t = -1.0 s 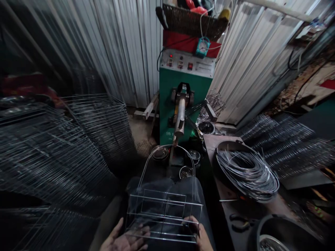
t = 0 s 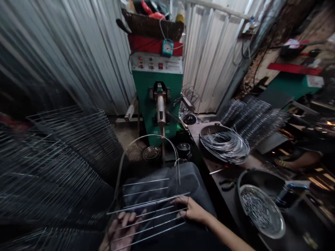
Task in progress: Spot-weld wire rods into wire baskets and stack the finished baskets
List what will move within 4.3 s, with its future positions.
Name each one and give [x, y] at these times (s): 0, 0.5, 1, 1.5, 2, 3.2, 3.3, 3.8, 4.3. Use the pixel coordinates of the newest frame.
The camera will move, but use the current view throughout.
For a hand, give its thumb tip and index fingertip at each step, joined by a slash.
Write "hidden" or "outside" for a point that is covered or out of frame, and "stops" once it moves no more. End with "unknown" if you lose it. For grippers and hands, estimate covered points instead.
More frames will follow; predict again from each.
wire basket with arched handle: [150, 207] [153, 178] [150, 177] [151, 173] [150, 168] [152, 156] stops
short wire rod: hidden hidden hidden [170, 152] [166, 146] [163, 137] hidden hidden hidden
left hand: [118, 215]/[121, 217] [152, 189]/[145, 188] [148, 182]/[144, 186] [146, 179]/[143, 183] [146, 172]/[143, 179] [148, 154]/[146, 160] [148, 154]/[146, 160] [148, 155]/[145, 160] [147, 154]/[143, 157]
right hand: [175, 218]/[169, 203] [251, 203]/[248, 202] [248, 194]/[250, 197] [170, 152]/[171, 157] [167, 146]/[168, 150] [165, 137]/[165, 141] [166, 140]/[166, 144] [168, 158]/[166, 161] [167, 157]/[165, 159]

